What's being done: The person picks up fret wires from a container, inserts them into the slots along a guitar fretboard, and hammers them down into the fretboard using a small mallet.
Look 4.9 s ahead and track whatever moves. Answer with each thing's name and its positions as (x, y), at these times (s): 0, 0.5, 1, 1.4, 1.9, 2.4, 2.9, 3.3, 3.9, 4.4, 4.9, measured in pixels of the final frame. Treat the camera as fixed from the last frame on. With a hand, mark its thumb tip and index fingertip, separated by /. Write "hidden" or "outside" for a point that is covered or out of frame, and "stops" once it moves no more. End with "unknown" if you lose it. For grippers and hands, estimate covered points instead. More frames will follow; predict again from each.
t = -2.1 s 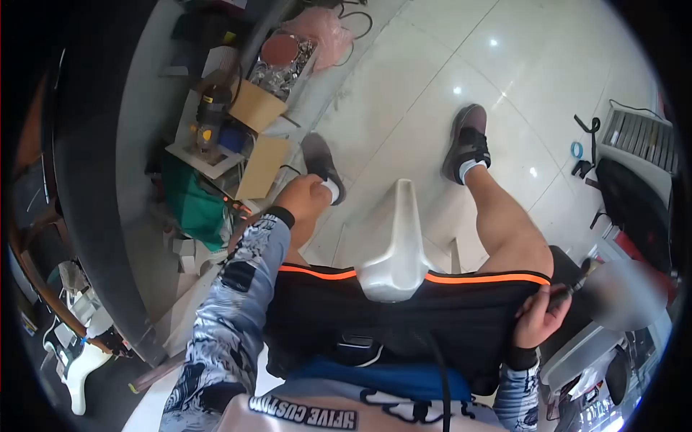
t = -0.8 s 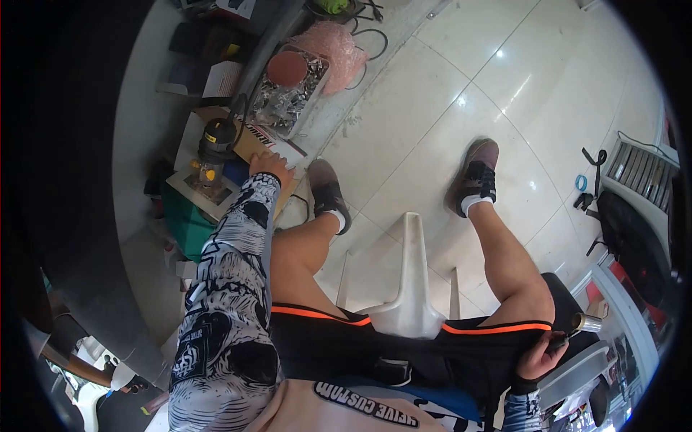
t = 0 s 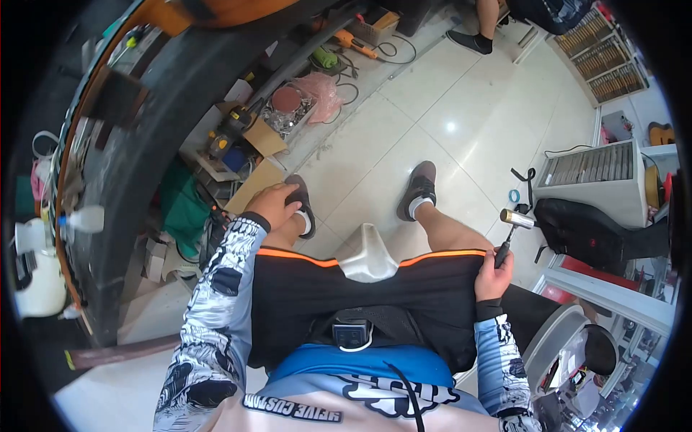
small brass-headed mallet: (507, 239) (521, 236) (435, 163) (416, 187) (414, 194) (414, 192) (421, 190) (414, 187) (419, 195) (409, 189) (398, 192)
clear plastic container of metal parts: (288, 111) (288, 111) (288, 111) (288, 111) (288, 111) (292, 109) (299, 108) (314, 98) (314, 98) (322, 113) (322, 113)
round reddish sanding disc: (285, 98) (285, 98) (285, 98) (285, 98) (285, 98) (285, 98) (299, 94) (318, 81) (318, 82) (315, 96) (315, 96)
small clear bag of chrome parts: hidden hidden hidden hidden (285, 111) (285, 111) (292, 111) (304, 100) (310, 103) (321, 117) (321, 117)
left hand: (297, 204)/(296, 185) (303, 234)/(302, 218) (340, 220)/(338, 212) (358, 228)/(355, 221) (354, 183)/(351, 175) (308, 128)/(297, 120) (318, 118)/(316, 115) (337, 127)/(330, 111) (320, 134)/(310, 124) (378, 189)/(378, 167) (374, 227)/(378, 206)
right hand: (491, 250)/(494, 250) (505, 234)/(506, 240) (421, 171)/(426, 176) (406, 196)/(410, 197) (404, 203)/(408, 204) (403, 202)/(407, 203) (412, 201)/(417, 201) (405, 196)/(410, 199) (409, 203)/(413, 206) (398, 204)/(404, 207) (390, 205)/(394, 208)

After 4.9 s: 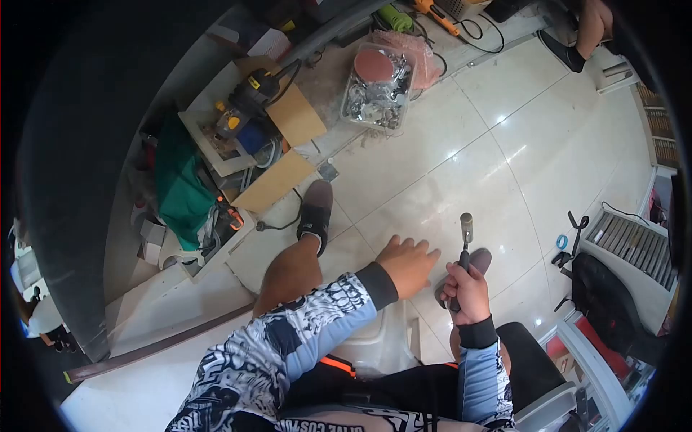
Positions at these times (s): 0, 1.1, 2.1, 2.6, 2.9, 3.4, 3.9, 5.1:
small brass-headed mallet: (465, 253) (473, 223) (470, 230) (483, 235) (490, 227) (482, 228) (496, 225) (492, 228)
clear plastic container of metal parts: (377, 89) (377, 89) (377, 89) (377, 89) (377, 89) (377, 89) (377, 89) (403, 165)
round reddish sanding disc: (373, 66) (373, 66) (373, 66) (373, 66) (373, 66) (373, 66) (373, 66) (404, 141)
small clear bag of chrome parts: (374, 94) (374, 94) (374, 94) (374, 94) (374, 94) (374, 94) (374, 94) (404, 173)
clear bag of whitish parts: hidden hidden hidden hidden hidden hidden (366, 100) (393, 173)
left hand: (420, 288)/(433, 257) (429, 247)/(432, 220) (419, 260)/(424, 231) (409, 287)/(409, 271) (413, 289)/(415, 273) (410, 285)/(417, 263) (389, 192)/(388, 173) (409, 230)/(412, 210)
right hand: (449, 267)/(453, 272) (459, 236)/(461, 242) (460, 241)/(460, 244) (474, 245)/(471, 247) (483, 236)/(480, 239) (473, 236)/(471, 239) (486, 235)/(486, 237) (482, 239)/(482, 242)

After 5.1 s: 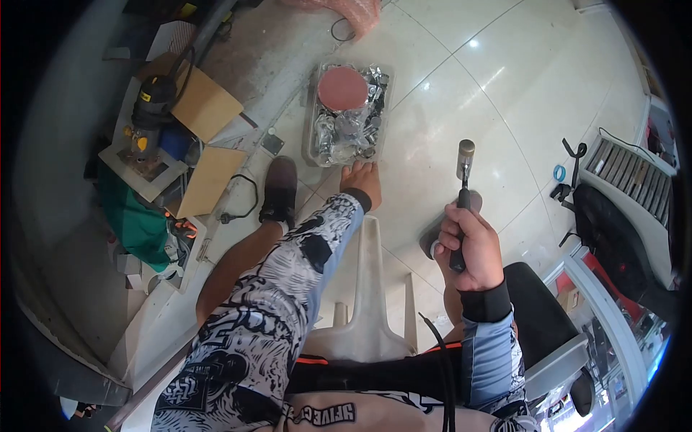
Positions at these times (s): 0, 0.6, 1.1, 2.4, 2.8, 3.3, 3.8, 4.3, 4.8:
small clear bag of chrome parts: (350, 125) (353, 120) (341, 117) (357, 72) (357, 78) stops
clear bag of whitish parts: (325, 136) (340, 134) (356, 131) (356, 131) (356, 131) (356, 131) (340, 125) stops
left hand: (371, 190)/(372, 165) (353, 146)/(362, 130) (333, 125)/(331, 114) (351, 66)/(347, 57) (315, 89)/(315, 73) (354, 162)/(356, 139) (342, 159)/(342, 151) (326, 101)/(322, 100) (322, 112)/(330, 103)

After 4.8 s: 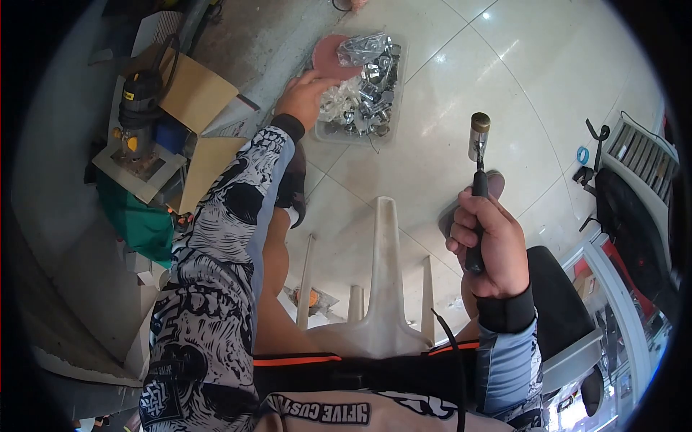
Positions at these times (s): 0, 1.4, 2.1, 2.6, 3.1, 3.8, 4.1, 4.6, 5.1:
small brass-headed mallet: (479, 174) (499, 174) (492, 174) (490, 173) (495, 173) (490, 170) (488, 169) (495, 174) (505, 178)
left hand: (322, 89)/(330, 79) (404, 101)/(384, 71) (389, 87)/(391, 74) (399, 91)/(397, 80) (405, 96)/(384, 69) (413, 80)/(398, 75) (415, 75)/(403, 79) (408, 80)/(397, 86) (359, 110)/(351, 113)
right hand: (467, 195)/(469, 200) (491, 197)/(486, 199) (485, 198)/(481, 196) (483, 196)/(480, 194) (488, 197)/(484, 194) (483, 195)/(480, 190) (482, 196)/(479, 190) (485, 202)/(484, 195) (487, 203)/(489, 203)

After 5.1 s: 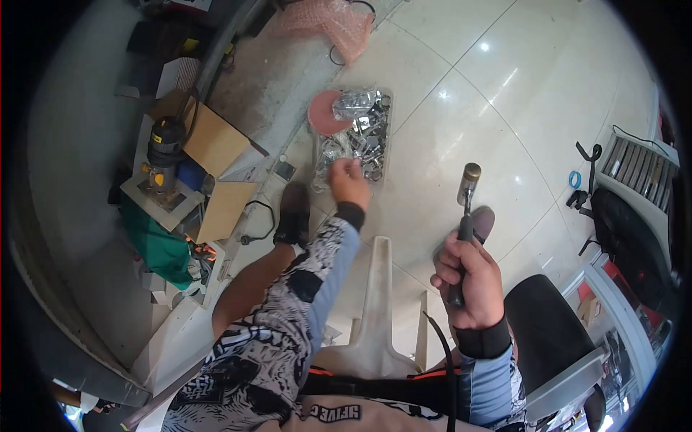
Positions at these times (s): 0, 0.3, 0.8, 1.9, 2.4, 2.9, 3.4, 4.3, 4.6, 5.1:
small brass-headed mallet: (466, 218) (472, 235) (466, 219) (409, 136) (404, 124) (290, 32) (493, 241) hidden hidden (138, 363)
clear plastic container of metal parts: (353, 140) (353, 140) (353, 140) (353, 140) (346, 137) (271, 87) (276, 79) stops
round reddish sanding disc: (330, 112) (330, 112) (330, 112) (330, 112) (322, 115) (247, 91) (247, 74) hidden hidden hidden
small clear bag of chrome parts: (356, 104) (356, 104) (356, 104) (356, 104) (344, 103) (252, 68) (256, 49) hidden hidden hidden
thin silver fret wire: (343, 161) (283, 160) (315, 145) (300, 143) hidden hidden hidden hidden hidden (162, 289)
left hand: (356, 160)/(349, 163) (286, 158)/(286, 164) (319, 150)/(309, 158) (302, 144)/(305, 148) (296, 144)/(301, 144) (245, 119)/(247, 118) (338, 209)/(338, 212) (374, 302)/(379, 301) (322, 218)/(328, 218) (157, 300)/(171, 287)
right hand: (450, 240)/(453, 240) (456, 252)/(459, 253) (452, 238)/(453, 240) (392, 139)/(396, 146) (380, 126)/(384, 132) (281, 49)/(290, 50) (480, 254)/(481, 244) (457, 266)/(448, 231) (364, 165)/(350, 141) (167, 413)/(125, 377)

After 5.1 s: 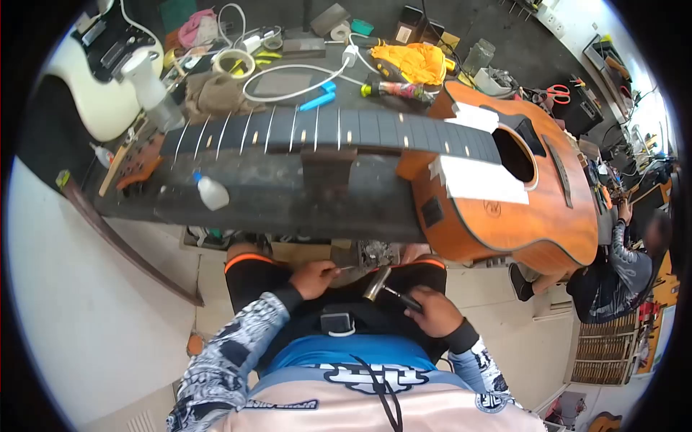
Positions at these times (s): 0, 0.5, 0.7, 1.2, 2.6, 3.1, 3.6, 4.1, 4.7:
small brass-headed mallet: (397, 295) (438, 263) (423, 258) (499, 231) (340, 61) (344, 63) stops
thin silver fret wire: (341, 269) (335, 300) (337, 300) (371, 270) (358, 127) stops
left hand: (338, 269)/(335, 271) (316, 313)/(319, 302) (319, 311)/(321, 300) (325, 290)/(327, 263) (354, 149)/(359, 161) (342, 150)/(359, 156) stops
right hand: (411, 309)/(413, 298) (380, 312)/(408, 304) (364, 303)/(396, 297) (418, 268)/(454, 264) (361, 102)/(370, 93) (355, 105)/(362, 99) (356, 106)/(362, 101) stops

